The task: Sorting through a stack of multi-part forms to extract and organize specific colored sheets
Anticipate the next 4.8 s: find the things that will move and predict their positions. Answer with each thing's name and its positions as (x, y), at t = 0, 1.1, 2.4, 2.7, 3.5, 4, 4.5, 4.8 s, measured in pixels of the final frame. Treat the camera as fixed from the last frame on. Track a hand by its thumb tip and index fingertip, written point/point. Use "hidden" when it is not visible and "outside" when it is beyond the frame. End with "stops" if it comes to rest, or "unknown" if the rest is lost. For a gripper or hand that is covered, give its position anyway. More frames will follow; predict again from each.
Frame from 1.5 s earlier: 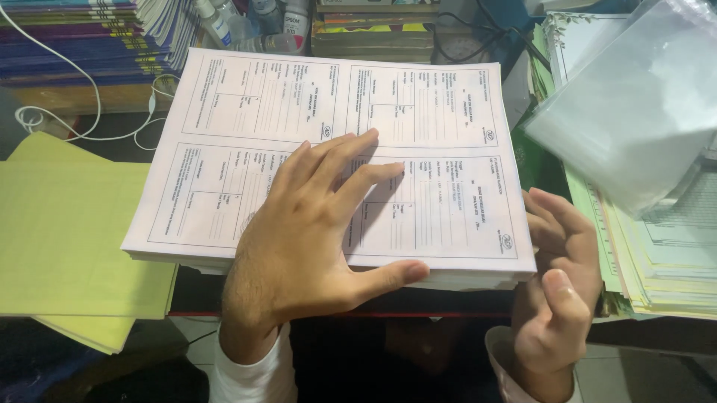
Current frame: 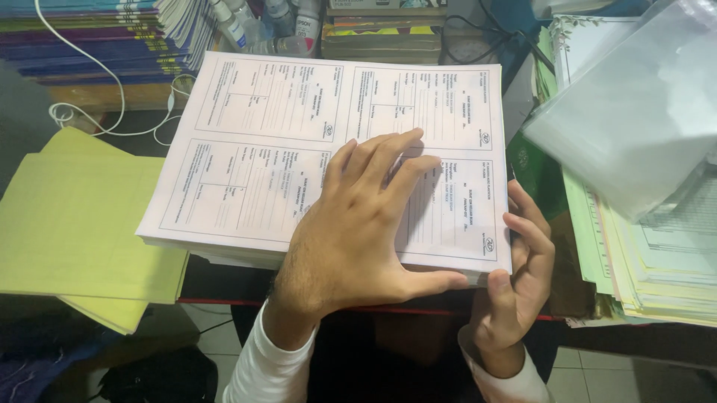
bundle of pink and yellow forms: (336, 151) (336, 151) (328, 156) (324, 164) (343, 160) (347, 170) (330, 176) (330, 176)
left hand: (464, 288)/(435, 167) (476, 269)/(442, 175) (195, 211)/(171, 206) (173, 213)/(155, 212) (469, 308)/(452, 225) (439, 221)/(422, 220) (439, 250)/(441, 230) (460, 277)/(445, 177)
right hand: (501, 273)/(504, 223) (498, 257)/(499, 200) (486, 273)/(482, 240) (501, 286)/(497, 236) (508, 272)/(489, 232) (532, 280)/(554, 249) (547, 237)/(519, 175) (503, 247)/(511, 179)

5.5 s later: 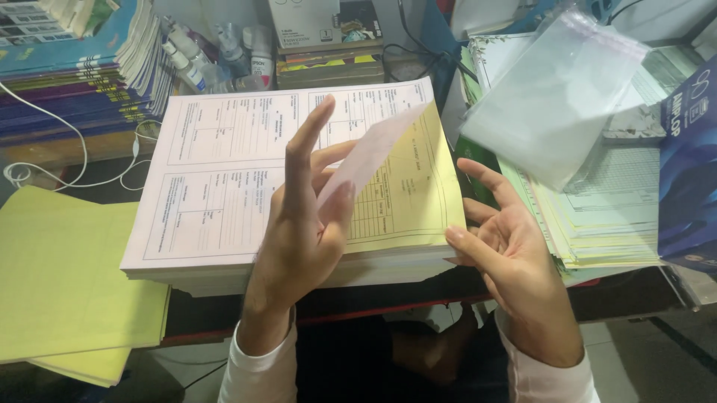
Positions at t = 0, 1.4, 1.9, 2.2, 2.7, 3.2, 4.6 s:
left hand: (353, 188)/(326, 113) (391, 230)/(392, 192) (376, 205)/(351, 221) (363, 205)/(353, 159) (397, 234)/(391, 203) (401, 242)/(376, 188) (394, 222)/(389, 175)
right hand: (451, 231)/(461, 163) (437, 233)/(446, 182) (442, 221)/(443, 183) (434, 218)/(456, 179) (439, 211)/(453, 237) (446, 213)/(437, 222) (432, 214)/(453, 182)

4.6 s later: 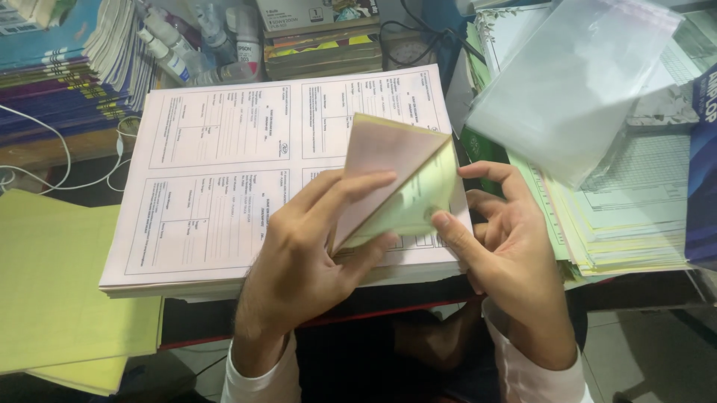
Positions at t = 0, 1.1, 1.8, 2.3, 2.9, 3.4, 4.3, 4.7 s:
left hand: (397, 233)/(389, 180) (383, 231)/(388, 231) (382, 230)/(380, 227) (387, 241)/(378, 233) (405, 257)/(383, 196) (379, 217)/(361, 220) (352, 212)/(359, 167) (412, 253)/(395, 190)
right hand: (439, 217)/(461, 179) (463, 212)/(451, 234) (483, 213)/(444, 228) (471, 204)/(471, 255) (460, 216)/(438, 218) (463, 210)/(450, 234) (473, 221)/(437, 188) (446, 227)/(460, 174)

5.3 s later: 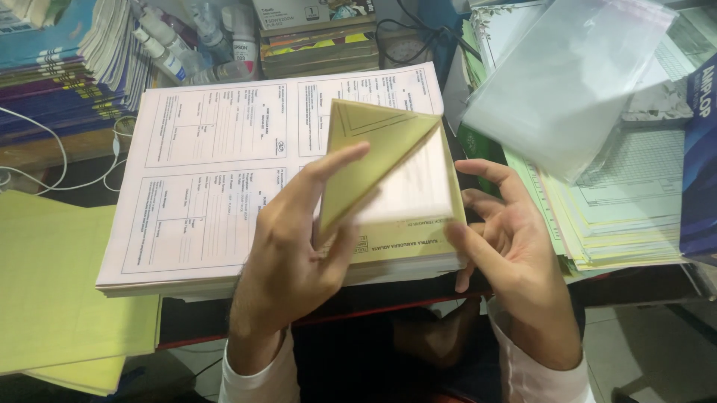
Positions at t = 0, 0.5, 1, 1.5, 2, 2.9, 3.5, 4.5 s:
left hand: (360, 213)/(360, 151) (386, 227)/(387, 183) (349, 223)/(374, 173) (345, 212)/(392, 179) (386, 223)/(392, 193) (360, 204)/(348, 204) (390, 239)/(393, 193) (369, 239)/(383, 183)
right hand: (447, 227)/(462, 166) (443, 219)/(461, 172) (455, 220)/(461, 169) (449, 226)/(462, 169) (447, 216)/(441, 227) (446, 216)/(454, 236) (443, 217)/(435, 231) (435, 221)/(457, 178)

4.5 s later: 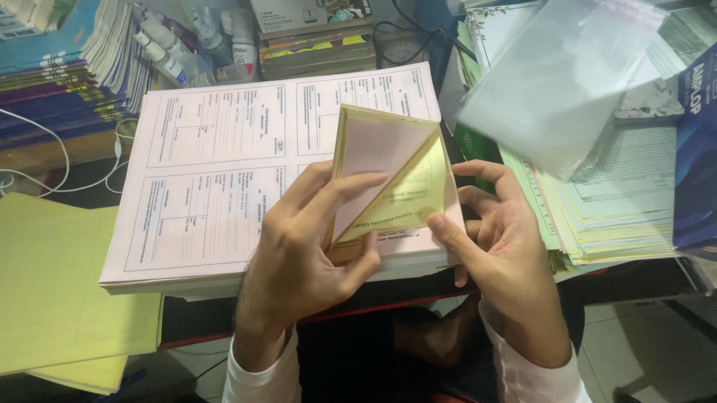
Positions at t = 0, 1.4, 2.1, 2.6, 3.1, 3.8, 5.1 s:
bundle of pink and yellow forms: (289, 168) (289, 169) (289, 168) (292, 169) (291, 168) (290, 169) (300, 210)
left hand: (367, 233)/(381, 178) (365, 201)/(350, 199) (387, 227)/(377, 208) (375, 212)/(362, 204) (363, 200)/(349, 205) (400, 246)/(380, 208) (426, 287)/(420, 274)
right hand: (432, 216)/(453, 174) (440, 216)/(455, 179) (449, 207)/(432, 204) (447, 209)/(429, 207) (470, 198)/(438, 225) (436, 204)/(463, 237) (567, 249)/(515, 229)

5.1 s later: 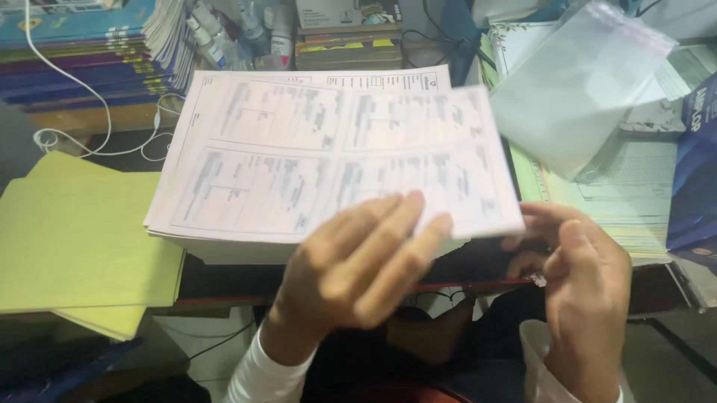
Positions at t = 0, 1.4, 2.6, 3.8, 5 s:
bundle of pink and yellow forms: (342, 160) (383, 278) (296, 348) outside outside
left hand: (442, 237)/(439, 221) (233, 302)/(231, 291) outside outside outside
right hand: (567, 224)/(522, 210) (471, 288)/(488, 275) (389, 311)/(392, 354) outside unknown

